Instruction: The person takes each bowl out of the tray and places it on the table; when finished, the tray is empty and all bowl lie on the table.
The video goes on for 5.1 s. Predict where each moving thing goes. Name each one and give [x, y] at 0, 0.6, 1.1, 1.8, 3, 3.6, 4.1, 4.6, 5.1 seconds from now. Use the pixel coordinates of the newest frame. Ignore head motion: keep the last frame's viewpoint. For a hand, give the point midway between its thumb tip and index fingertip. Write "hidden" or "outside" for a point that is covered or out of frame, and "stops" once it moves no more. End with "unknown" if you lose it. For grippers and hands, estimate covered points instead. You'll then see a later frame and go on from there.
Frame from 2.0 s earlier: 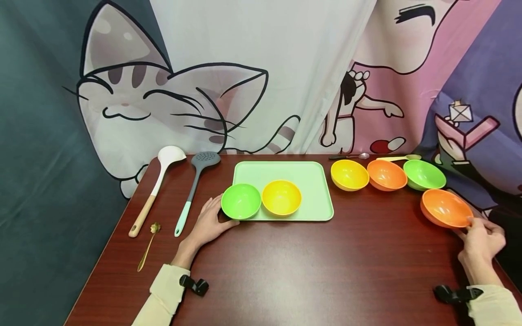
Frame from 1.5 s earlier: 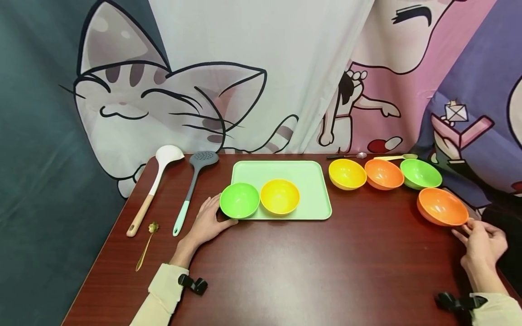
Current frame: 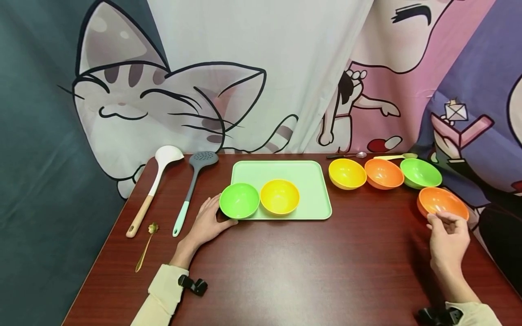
yellow plastic bowl: [280, 197] [280, 197] [280, 197] [280, 197] [280, 197] [280, 198] [281, 202] [282, 209] [294, 216]
right hand: [437, 214] [399, 204] [367, 199] [338, 195] [298, 194] [295, 194] [297, 195] [296, 198] [309, 203]

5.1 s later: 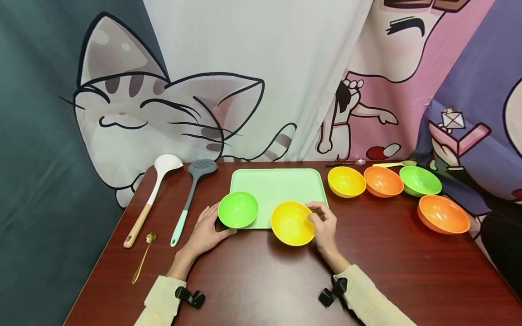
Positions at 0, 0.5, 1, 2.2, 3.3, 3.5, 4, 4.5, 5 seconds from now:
yellow plastic bowl: [293, 224] [320, 224] [351, 223] [393, 221] [402, 215] stops
right hand: [308, 211] [338, 214] [370, 217] [417, 227] [422, 226] [422, 225] [423, 224] [427, 227] [423, 223]

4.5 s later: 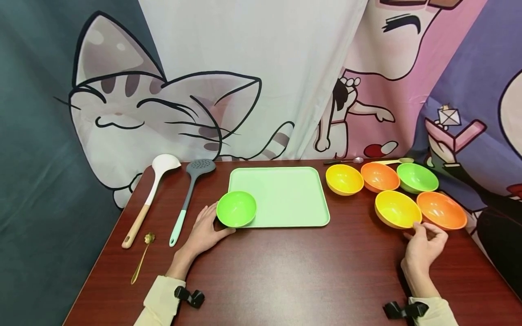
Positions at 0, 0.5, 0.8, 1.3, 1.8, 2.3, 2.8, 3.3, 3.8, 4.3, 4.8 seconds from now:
green plastic bowl: [237, 209] [237, 209] [237, 209] [237, 209] [237, 209] [237, 209] [237, 209] [252, 211] [289, 218] [331, 221] [350, 221]
right hand: [425, 224] [421, 220] [405, 212] [365, 204] [323, 200] [277, 198] [250, 201] [267, 199] [306, 206] [351, 217] [374, 224]

